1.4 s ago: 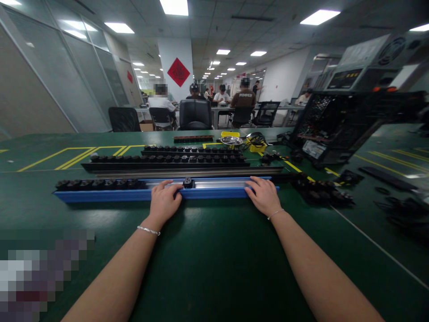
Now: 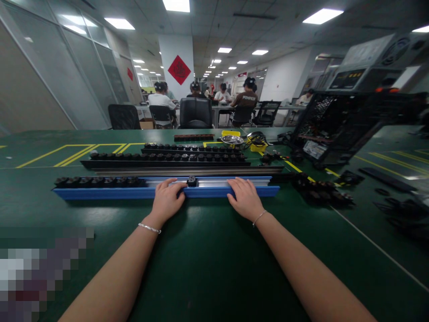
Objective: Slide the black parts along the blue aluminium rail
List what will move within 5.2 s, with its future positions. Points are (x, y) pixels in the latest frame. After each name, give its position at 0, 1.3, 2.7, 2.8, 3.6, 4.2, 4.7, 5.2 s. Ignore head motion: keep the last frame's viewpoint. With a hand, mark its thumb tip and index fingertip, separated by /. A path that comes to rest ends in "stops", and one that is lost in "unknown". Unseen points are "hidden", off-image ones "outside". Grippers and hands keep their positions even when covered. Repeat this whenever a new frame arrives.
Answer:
small black plastic part: (192, 181) (197, 181) (204, 181) (204, 181) (208, 180) (212, 180) (214, 180) (217, 180)
right hand: (229, 194)/(226, 182) (209, 196)/(201, 186) (216, 197)/(208, 186) (216, 197)/(208, 186) (220, 195)/(212, 186) (225, 194)/(215, 186) (227, 193)/(218, 186) (229, 192)/(221, 187)

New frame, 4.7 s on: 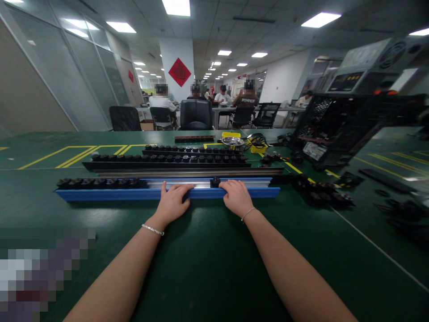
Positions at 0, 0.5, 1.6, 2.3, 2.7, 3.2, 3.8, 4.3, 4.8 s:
small black plastic part: (215, 182) (218, 182) (225, 181) (228, 182) (230, 182) (236, 182) (241, 182) (243, 182) (246, 181)
right hand: (228, 194)/(218, 188) (230, 193)/(221, 188) (233, 189)/(228, 188) (237, 187)/(233, 189) (239, 186)/(235, 189) (232, 182)/(238, 181) (237, 182)/(241, 183) (240, 182)/(244, 183) (243, 182)/(246, 183)

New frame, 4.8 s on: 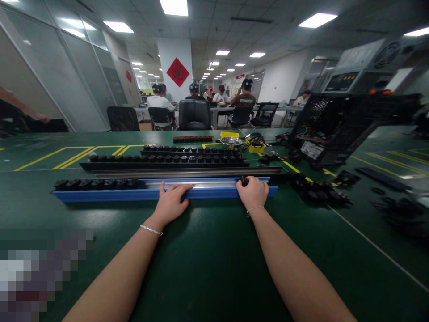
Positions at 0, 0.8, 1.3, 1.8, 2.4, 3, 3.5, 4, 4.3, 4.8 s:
small black plastic part: (244, 181) (248, 180) (251, 180) (253, 180) (255, 181) (258, 180) (262, 179) (265, 180) (267, 180) (270, 180)
right hand: (241, 181)/(244, 182) (244, 181)/(247, 182) (248, 181)/(251, 181) (250, 182)/(253, 181) (252, 182)/(255, 181) (255, 182)/(258, 180) (259, 182)/(262, 180) (262, 182)/(266, 180) (263, 181)/(267, 180) (266, 181)/(270, 179)

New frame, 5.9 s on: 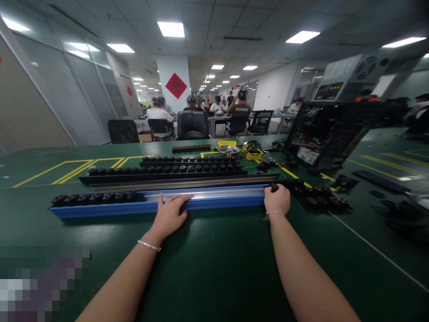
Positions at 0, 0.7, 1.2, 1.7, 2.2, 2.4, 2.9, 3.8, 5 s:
small black plastic part: (274, 188) (286, 188) (355, 212) (336, 201) hidden hidden hidden hidden hidden
left hand: (184, 210)/(191, 198) (183, 211)/(191, 198) (183, 206)/(188, 198) (158, 198)/(151, 192) (149, 198)/(140, 195) (148, 198)/(140, 195) (146, 197)/(140, 194) (146, 198)/(144, 196) (149, 199)/(148, 195)
right hand: (270, 188)/(273, 187) (282, 188)/(286, 185) (344, 211)/(350, 207) (330, 204)/(336, 195) (254, 192)/(252, 186) (254, 192)/(252, 186) (253, 192)/(251, 193) (253, 192)/(253, 199) (253, 192)/(253, 198)

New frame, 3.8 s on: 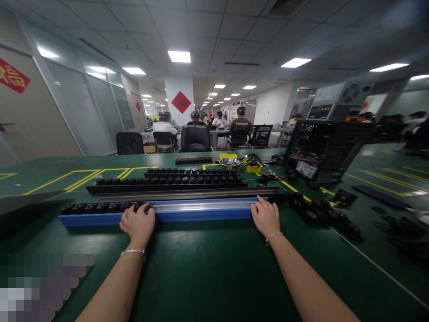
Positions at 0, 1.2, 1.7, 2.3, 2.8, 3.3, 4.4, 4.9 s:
small black plastic part: (139, 207) (142, 206) (144, 205) (146, 205) (147, 205) (149, 205) (152, 204) (153, 205)
left hand: (149, 208)/(147, 206) (152, 209)/(151, 205) (153, 208)/(153, 205) (154, 209)/(154, 205) (155, 208)/(155, 205) (156, 209)/(156, 205) (159, 209)/(159, 205) (161, 209)/(161, 205)

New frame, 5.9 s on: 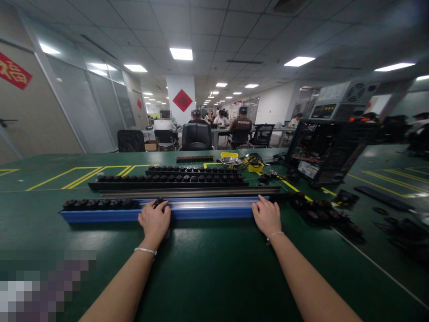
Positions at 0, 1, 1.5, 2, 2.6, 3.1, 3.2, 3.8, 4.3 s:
small black plastic part: (158, 202) (161, 202) (163, 202) (165, 201) (167, 202) (168, 201) (169, 202) stops
left hand: (165, 206)/(166, 203) (168, 206)/(169, 203) (170, 206)/(170, 203) (171, 207)/(172, 203) (172, 207)/(174, 203) (173, 207)/(175, 203) stops

